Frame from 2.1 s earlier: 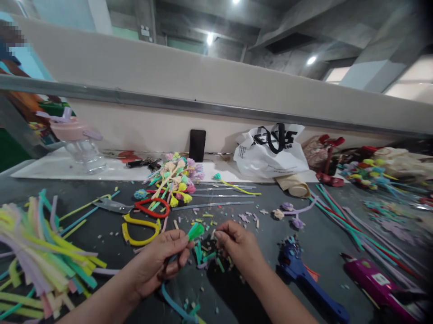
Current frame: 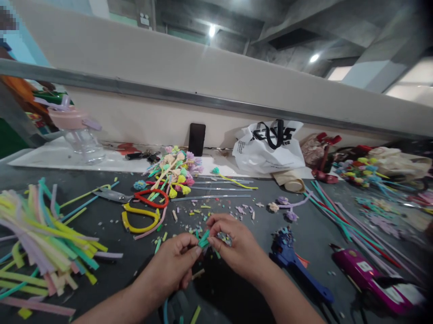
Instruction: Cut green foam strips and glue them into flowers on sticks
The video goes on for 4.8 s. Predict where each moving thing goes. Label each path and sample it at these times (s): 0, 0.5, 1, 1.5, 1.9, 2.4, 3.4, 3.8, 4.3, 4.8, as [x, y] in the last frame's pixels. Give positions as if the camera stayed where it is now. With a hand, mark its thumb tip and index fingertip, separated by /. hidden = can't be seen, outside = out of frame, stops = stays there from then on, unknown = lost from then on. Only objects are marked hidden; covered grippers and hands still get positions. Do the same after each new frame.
left hand: [204, 247]/[198, 258] [207, 244]/[199, 258] [200, 245]/[197, 260] [200, 249]/[196, 265] [203, 246]/[198, 264] [201, 250]/[196, 266] [195, 255]/[196, 261] [202, 242]/[198, 262] [204, 247]/[200, 265] [203, 240]/[199, 261]
right hand: [213, 238]/[212, 242] [210, 239]/[212, 245] [209, 240]/[205, 231] [206, 242]/[207, 242] [208, 238]/[204, 231] [209, 248]/[206, 244] [208, 246]/[207, 242] [211, 245]/[212, 242] [208, 247]/[209, 246] [218, 221]/[210, 220]

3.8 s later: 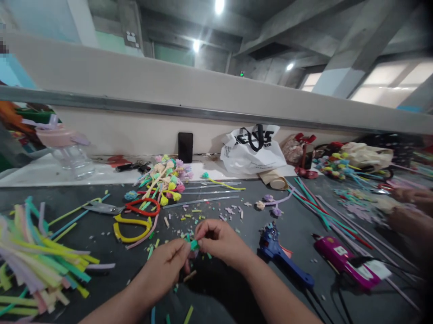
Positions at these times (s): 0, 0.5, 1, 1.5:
green flower on blue stem: [194, 245] [191, 247] [194, 240] [191, 235]
left hand: [192, 242]/[189, 262] [193, 247]/[191, 265] [191, 239]/[189, 261] [188, 242]/[187, 252]
right hand: [200, 244]/[200, 241] [197, 247]/[198, 246] [205, 221]/[198, 222] [212, 216]/[208, 211]

